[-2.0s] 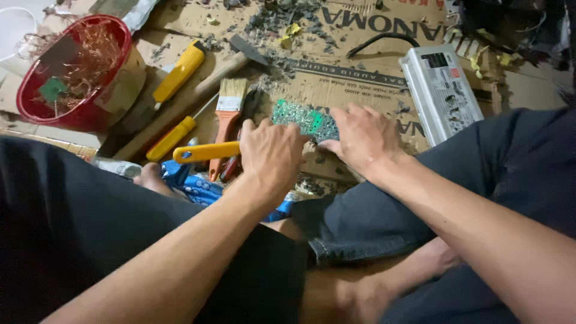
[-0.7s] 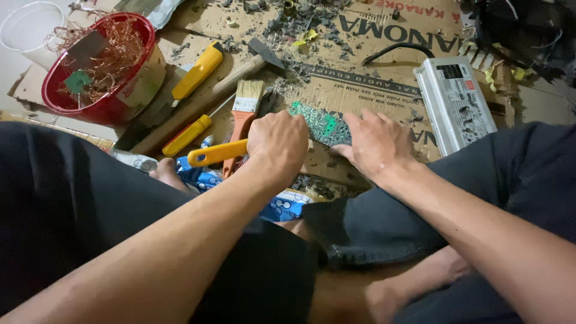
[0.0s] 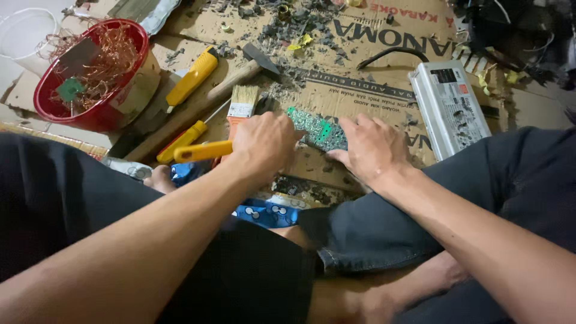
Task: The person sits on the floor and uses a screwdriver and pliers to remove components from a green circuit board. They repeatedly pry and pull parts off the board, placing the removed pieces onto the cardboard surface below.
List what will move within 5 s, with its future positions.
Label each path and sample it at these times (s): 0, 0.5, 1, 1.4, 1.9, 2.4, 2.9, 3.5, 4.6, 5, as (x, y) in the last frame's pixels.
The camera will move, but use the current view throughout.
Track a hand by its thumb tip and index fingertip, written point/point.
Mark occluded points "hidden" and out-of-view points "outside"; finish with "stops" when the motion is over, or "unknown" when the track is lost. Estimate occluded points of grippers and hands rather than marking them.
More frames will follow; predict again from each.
yellow-handled knife: (225, 148) (228, 153) (201, 160) (216, 165) (218, 165) (221, 171) (224, 167) (217, 152) (237, 93) (228, 105)
left hand: (288, 140)/(281, 145) (288, 145)/(283, 153) (284, 145)/(267, 152) (285, 149)/(277, 158) (289, 137)/(274, 147) (298, 147)/(279, 157) (294, 147)/(283, 158) (282, 134)/(277, 146) (279, 131)/(277, 142) (283, 135)/(273, 144)
right hand: (332, 159)/(344, 129) (330, 157)/(343, 130) (325, 162)/(327, 126) (324, 157)/(325, 130) (326, 157)/(325, 130) (326, 156)/(325, 128) (327, 156)/(325, 129) (328, 154)/(327, 130) (356, 142)/(328, 131) (342, 147)/(327, 129)

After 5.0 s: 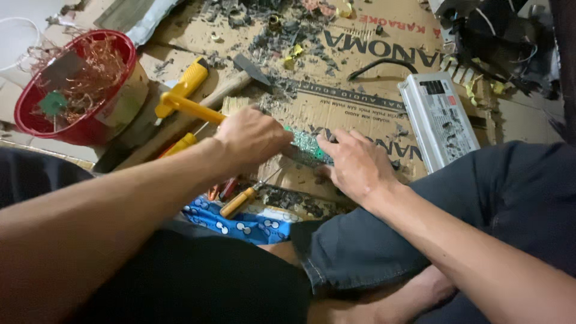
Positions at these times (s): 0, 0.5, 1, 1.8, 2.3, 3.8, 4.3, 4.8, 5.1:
green circuit board: (313, 148) (311, 145) (311, 146) (316, 143) (330, 131) (317, 144) (319, 149) (315, 153) (313, 153)
yellow-handled knife: (216, 118) (211, 159) (207, 169) (207, 164) (183, 165) (160, 141) stops
orange-handled paintbrush: (226, 133) (226, 133) (226, 133) (226, 133) (226, 133) (302, 159) (241, 127) stops
small wooden-handled screwdriver: (255, 187) (255, 187) (255, 187) (255, 187) (255, 187) hidden (273, 185) (286, 183) (305, 193)
left hand: (273, 146)/(263, 156) (292, 150)/(275, 157) (269, 157)/(267, 168) (269, 144)/(260, 152) (253, 140)/(248, 149) (298, 173)/(294, 177) (275, 177)/(264, 174) (284, 182)/(283, 183) (296, 196)/(300, 194)
right hand: (332, 159)/(317, 141) (318, 160)/(316, 137) (315, 165)/(317, 137) (317, 165)/(322, 134) (336, 164)/(359, 143) (338, 175)/(353, 153) (333, 171)/(350, 139) (327, 175)/(336, 143) (327, 172)/(332, 140)

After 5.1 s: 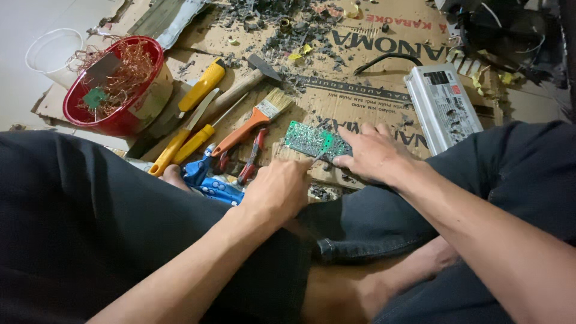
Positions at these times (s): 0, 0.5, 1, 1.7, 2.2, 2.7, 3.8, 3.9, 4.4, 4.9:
small wooden-handled screwdriver: (308, 166) (319, 161) (320, 160) (321, 159) (311, 162) (317, 158) (305, 153) (306, 151) (308, 147) (314, 147)
left hand: (304, 181)/(309, 180) (313, 179)/(315, 167) (321, 169)/(317, 175) (323, 160)/(324, 166) (308, 188)/(306, 180) (312, 180)/(312, 168) (305, 173)/(304, 160) (303, 175)/(304, 163) (322, 172)/(315, 154) (305, 168)/(312, 158)

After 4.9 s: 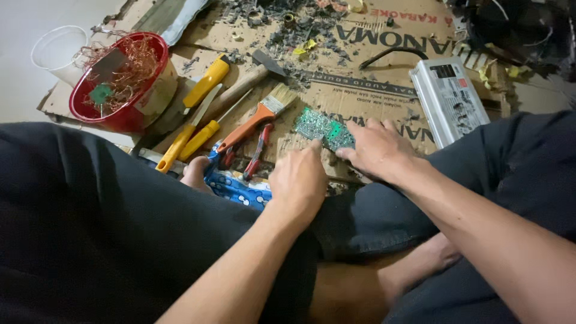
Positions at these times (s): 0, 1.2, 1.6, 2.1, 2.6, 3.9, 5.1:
green circuit board: (329, 130) (332, 133) (333, 133) (329, 129) (343, 106) (334, 135) (326, 125)
yellow-handled knife: (190, 127) (190, 127) (190, 127) (190, 127) (190, 127) hidden (315, 141)
small wooden-handled screwdriver: (321, 141) (330, 158) (331, 157) (328, 155) (289, 159) stops
left hand: (312, 163)/(319, 153) (322, 173)/(329, 182) (322, 167)/(333, 174) (320, 166)/(329, 170) (273, 131)/(271, 124) (197, 115)/(193, 112) (324, 134)/(320, 150)
right hand: (340, 148)/(349, 123) (348, 163)/(359, 137) (349, 165)/(360, 134) (339, 154)/(356, 143) (346, 127)/(363, 126) (360, 151)/(363, 143) (331, 138)/(364, 141)

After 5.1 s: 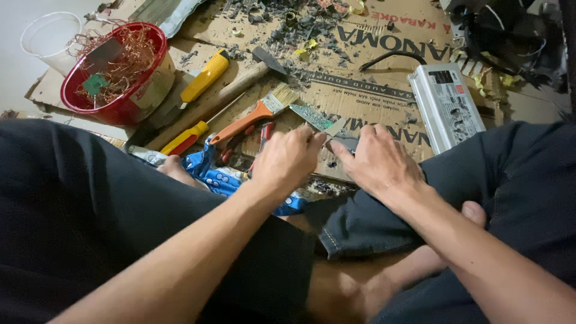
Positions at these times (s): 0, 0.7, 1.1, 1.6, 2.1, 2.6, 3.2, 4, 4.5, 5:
green circuit board: (326, 125) (322, 125) (325, 129) (326, 132) (322, 136) (325, 133) (324, 130) (323, 132) (325, 129) (327, 122)
yellow-handled knife: (315, 140) (314, 141) (299, 131) (309, 142) (308, 149) (310, 144) (309, 143) (306, 150) (308, 145) (299, 126)
left hand: (324, 134)/(319, 149) (323, 134)/(314, 147) (313, 127)/(302, 137) (315, 140)/(306, 153) (314, 146)/(306, 162) (319, 141)/(309, 157) (317, 139)/(309, 157) (312, 149)/(303, 158) (313, 143)/(305, 158) (309, 126)/(314, 137)
right hand: (330, 138)/(362, 142) (332, 134)/(362, 155) (332, 133)/(361, 154) (330, 150)/(366, 137) (329, 153)/(371, 138) (331, 152)/(371, 137) (331, 146)/(373, 130) (335, 150)/(377, 123) (330, 146)/(375, 131) (326, 146)/(375, 123)

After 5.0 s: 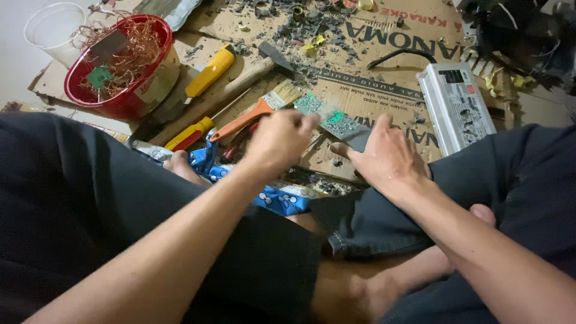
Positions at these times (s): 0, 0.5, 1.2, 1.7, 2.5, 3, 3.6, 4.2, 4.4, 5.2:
green circuit board: (335, 121) (332, 124) (328, 132) (325, 131) (330, 125) (331, 122) stops
yellow-handled knife: (306, 124) (226, 112) stops
small wooden-handled screwdriver: (306, 151) (306, 151) (338, 161) (341, 159) (332, 155) (338, 151) (326, 149) (312, 145) (336, 126) (338, 115)
left hand: (317, 124)/(322, 135) (295, 147)/(288, 138) (323, 178)/(326, 180) (330, 179)/(327, 176) (331, 164)/(333, 171) (345, 159)/(351, 159) (351, 154)/(350, 164) (326, 156)/(329, 151) (331, 151)/(336, 158) (328, 152)/(337, 152)
right hand: (334, 145)/(383, 122) (341, 151)/(372, 130) (354, 160)/(363, 131) (355, 163)/(362, 133) (355, 161)/(365, 131) (360, 157)/(366, 132) (367, 156)/(370, 144) (347, 140)/(371, 124) (354, 156)/(369, 136) (358, 157)/(369, 138)

